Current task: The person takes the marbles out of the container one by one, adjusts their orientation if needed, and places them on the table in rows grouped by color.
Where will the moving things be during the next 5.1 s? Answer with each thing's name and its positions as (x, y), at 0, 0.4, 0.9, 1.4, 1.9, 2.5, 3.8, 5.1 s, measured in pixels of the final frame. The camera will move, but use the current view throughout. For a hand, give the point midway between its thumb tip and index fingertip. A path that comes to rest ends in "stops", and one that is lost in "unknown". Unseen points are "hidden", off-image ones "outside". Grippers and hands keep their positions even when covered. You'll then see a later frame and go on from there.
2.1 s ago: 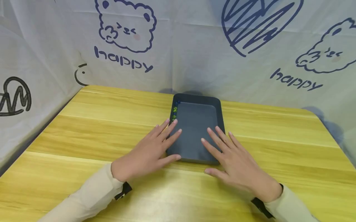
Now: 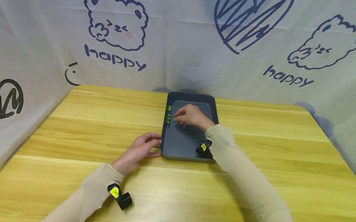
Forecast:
teal glass marble: (168, 125) (168, 125) (167, 126) (168, 127) (170, 122) (174, 122) (174, 150) (168, 169)
right hand: (174, 119) (170, 122) (167, 125) (166, 128) (169, 124) (173, 123) (172, 150) (166, 167)

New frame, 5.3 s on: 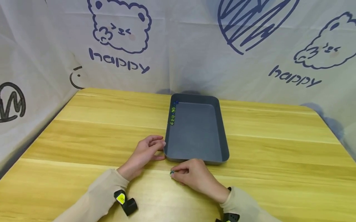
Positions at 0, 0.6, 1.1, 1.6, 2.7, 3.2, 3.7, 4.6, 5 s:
right hand: (170, 170) (170, 171) (170, 171) (170, 171) (177, 162) (191, 133) (183, 104) (172, 113) (172, 113)

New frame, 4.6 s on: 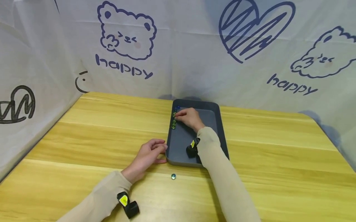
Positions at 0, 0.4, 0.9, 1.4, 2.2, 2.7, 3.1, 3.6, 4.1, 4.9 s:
teal glass marble: (175, 118) (175, 118) (175, 119) (180, 113) (181, 111) (185, 127) (188, 136) (180, 146) (180, 156) (178, 169)
right hand: (174, 117) (173, 118) (173, 118) (178, 113) (180, 113) (183, 128) (186, 136) (178, 145) (178, 154) (176, 169)

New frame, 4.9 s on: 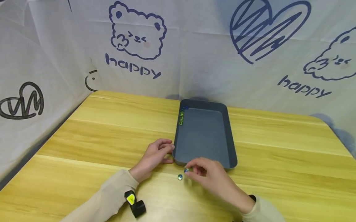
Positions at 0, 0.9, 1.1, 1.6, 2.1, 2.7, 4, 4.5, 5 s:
teal glass marble: (186, 170) (192, 178) (192, 178) (192, 179) (192, 180) (189, 179) (191, 179) stops
right hand: (183, 169) (188, 175) stops

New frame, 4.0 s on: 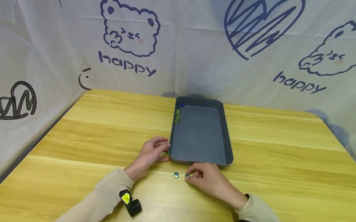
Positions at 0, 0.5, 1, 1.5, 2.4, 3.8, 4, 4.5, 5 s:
right hand: (184, 173) (184, 173) (185, 173) (184, 172) (185, 173) (179, 106) stops

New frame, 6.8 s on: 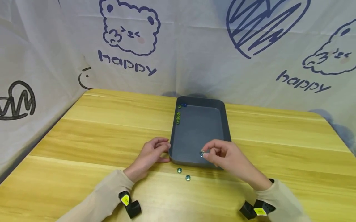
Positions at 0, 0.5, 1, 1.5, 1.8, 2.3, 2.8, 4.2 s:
teal glass marble: (202, 154) (200, 168) (198, 178) stops
right hand: (201, 151) (198, 166) (197, 175) (195, 177) (195, 178) (194, 176) stops

